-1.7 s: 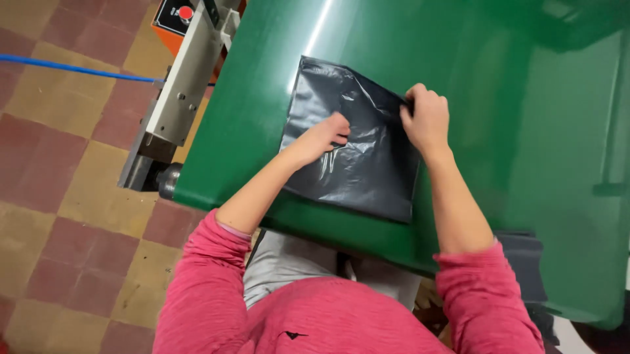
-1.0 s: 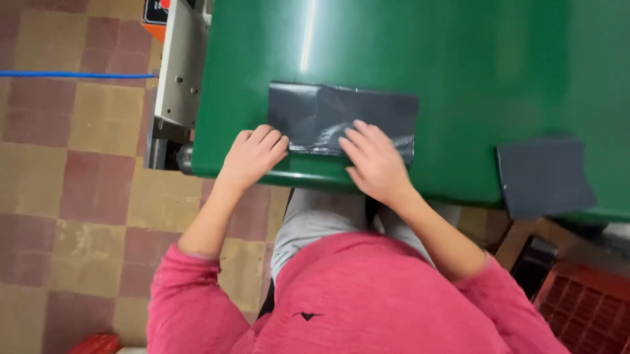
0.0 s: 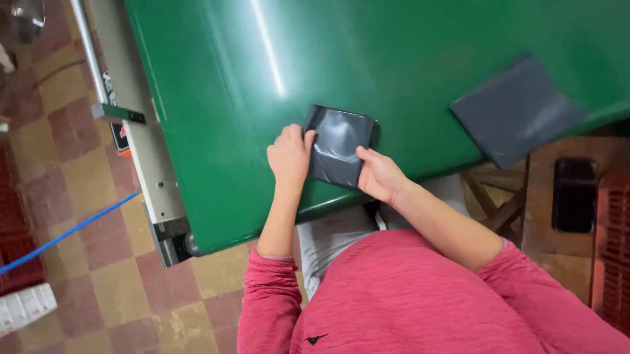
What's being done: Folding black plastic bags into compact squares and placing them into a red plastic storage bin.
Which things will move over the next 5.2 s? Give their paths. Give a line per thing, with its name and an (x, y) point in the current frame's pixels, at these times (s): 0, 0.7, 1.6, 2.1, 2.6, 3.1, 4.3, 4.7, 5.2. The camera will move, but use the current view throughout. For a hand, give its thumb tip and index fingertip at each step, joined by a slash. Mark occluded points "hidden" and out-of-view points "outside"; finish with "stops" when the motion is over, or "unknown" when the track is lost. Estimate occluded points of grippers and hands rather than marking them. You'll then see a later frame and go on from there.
black plastic bag: (340, 146) (571, 108) outside outside outside hidden hidden hidden hidden
black plastic bag: (517, 110) (575, 104) (625, 159) outside hidden hidden hidden hidden hidden
black plastic bag: hidden hidden hidden hidden hidden outside (534, 79) (489, 59) (478, 72)
left hand: (313, 132)/(298, 136) (547, 76)/(530, 68) outside (627, 224)/outside (601, 208)/(616, 196) (545, 213)/(550, 197) (513, 148)/(525, 134) (439, 10)/(429, 8) (493, 35)/(476, 20)
right hand: (358, 147)/(344, 145) (591, 119)/outside outside outside outside outside outside (557, 1)/outside (539, 3)/outside

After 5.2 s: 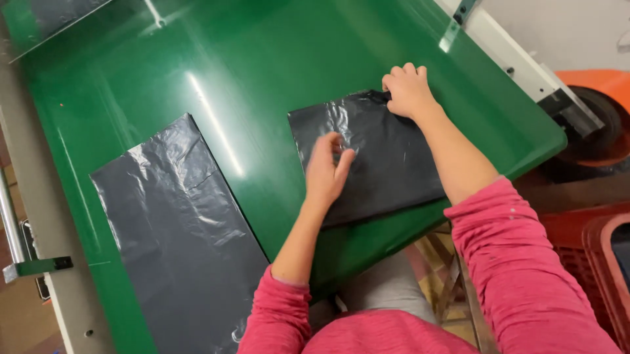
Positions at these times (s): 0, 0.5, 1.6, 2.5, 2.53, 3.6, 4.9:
black plastic bag: (368, 157) (382, 176) (394, 191) (359, 202) stops
black plastic bag: (179, 241) (179, 241) (179, 241) (189, 265) (188, 264) (220, 224) (225, 278)
left hand: (347, 150)/(331, 135) (296, 178)/(316, 168) (365, 175)/(354, 176) outside/(174, 353) outside (114, 238)/(105, 235) (206, 352)/(206, 344)
right hand: (394, 104)/(388, 92) (450, 185)/(444, 182) (415, 210)/(405, 195) (258, 342)/(228, 338) (257, 341)/(226, 340) (198, 180)/(183, 161) (221, 351)/(206, 351)

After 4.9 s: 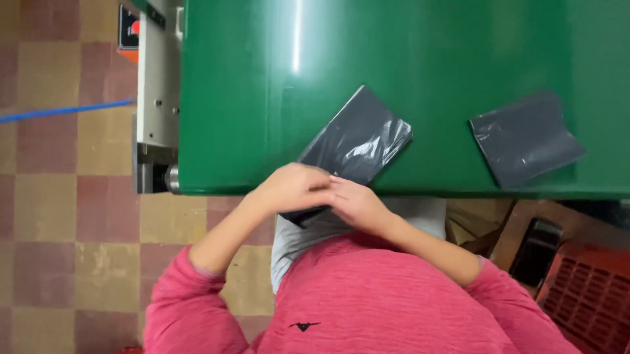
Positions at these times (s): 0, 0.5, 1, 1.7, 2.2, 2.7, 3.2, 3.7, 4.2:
black plastic bag: (526, 140) (526, 140) (526, 140) (530, 132) (621, 257) outside hidden hidden hidden
black plastic bag: (349, 146) (371, 130) (499, 140) (561, 131) outside outside outside outside outside
left hand: (328, 194)/(323, 190) (345, 115)/(327, 115) (437, 130)/(432, 118) (515, 110)/(509, 86) (576, 229)/(619, 210) (438, 194)/(445, 179) (419, 199)/(420, 190) (401, 206)/(407, 177) (455, 217)/(484, 180)
right hand: (330, 204)/(321, 195) (392, 141)/(381, 132) (490, 155)/(535, 132) (562, 141)/(606, 123) outside outside (559, 224)/(566, 225) (482, 201)/(486, 189) (494, 226)/(494, 215)

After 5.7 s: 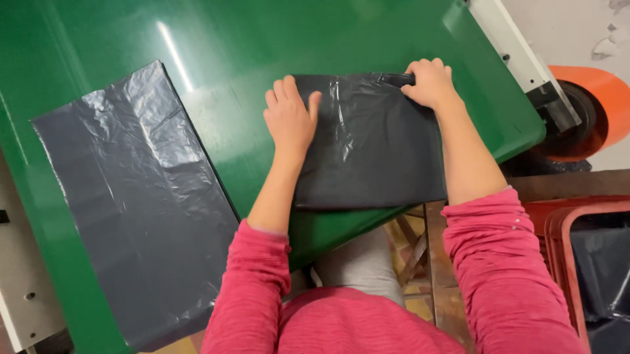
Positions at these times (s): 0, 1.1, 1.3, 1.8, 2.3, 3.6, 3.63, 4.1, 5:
black plastic bag: (368, 141) (360, 190) (358, 194) (372, 171) (372, 156) stops
black plastic bag: (140, 206) (140, 206) (140, 206) (140, 206) (86, 329) (159, 195) (157, 193) (132, 219) (160, 279)
left hand: (318, 93)/(290, 80) (313, 241)/(307, 236) (352, 217)/(338, 214) (351, 158)/(331, 160) (273, 299)/(245, 271) (92, 164)/(72, 156) (97, 166)/(71, 157) (53, 204)/(128, 188) (162, 291)/(167, 282)
right hand: (404, 89)/(408, 74) (333, 249)/(326, 228) (345, 257)/(334, 245) (401, 195)/(386, 184) (280, 288)/(268, 279) (204, 127)/(194, 99) (204, 126)/(197, 101) (222, 198)/(206, 194) (193, 315)/(181, 309)

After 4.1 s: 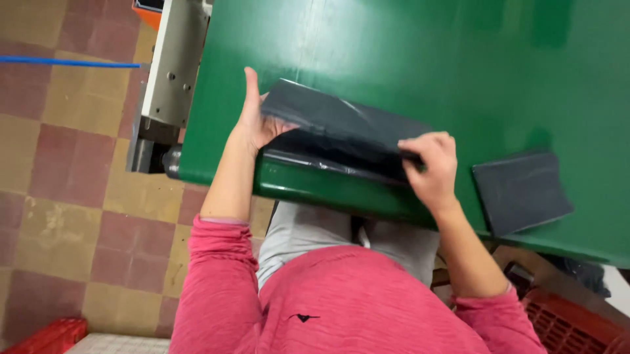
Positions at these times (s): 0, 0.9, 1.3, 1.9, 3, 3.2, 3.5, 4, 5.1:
black plastic bag: (521, 192) (521, 192) (521, 192) (533, 201) (580, 331) outside hidden hidden hidden
black plastic bag: (343, 133) (345, 189) (367, 176) (571, 239) outside outside outside stops
left hand: (248, 68)/(302, 90) (313, 209)/(310, 201) (343, 161)/(327, 158) (544, 200)/(539, 184) outside (533, 341)/(569, 344) (510, 322)/(539, 321) (475, 294)/(492, 288) (451, 268)/(489, 248)
right hand: (407, 157)/(404, 146) (317, 244)/(310, 232) (389, 194)/(379, 187) (582, 261)/outside outside outside outside outside (502, 277)/(500, 268)

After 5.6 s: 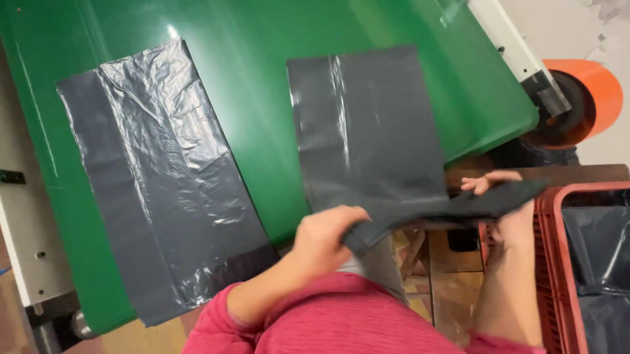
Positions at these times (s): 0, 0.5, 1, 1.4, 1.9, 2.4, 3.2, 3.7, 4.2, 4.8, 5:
black plastic bag: (372, 148) (366, 138) (356, 130) (365, 152) (358, 180) (358, 178) (342, 164) stops
black plastic bag: (162, 182) (162, 182) (162, 182) (162, 182) (162, 182) (162, 182) (145, 238) (150, 209) (165, 157) (147, 193) (143, 205)
left hand: (352, 234)/(362, 214) (313, 96)/(305, 95) (326, 107)/(334, 108) (276, 123)/(312, 129) (325, 238)/(318, 229) (334, 168)/(318, 167) (145, 320)/(128, 307) (69, 278)/(53, 267) (57, 142)/(25, 129) (34, 196)/(91, 184) (66, 230)/(55, 217)
right hand: (499, 181)/(496, 175) (406, 87)/(424, 62) (381, 82)/(383, 70) (416, 171)/(409, 164) (335, 234)/(328, 210) (380, 193)/(370, 180) (225, 288)/(202, 291) (252, 184)/(249, 173) (169, 101)/(158, 79) (198, 196)/(182, 197) (204, 213)/(189, 211)

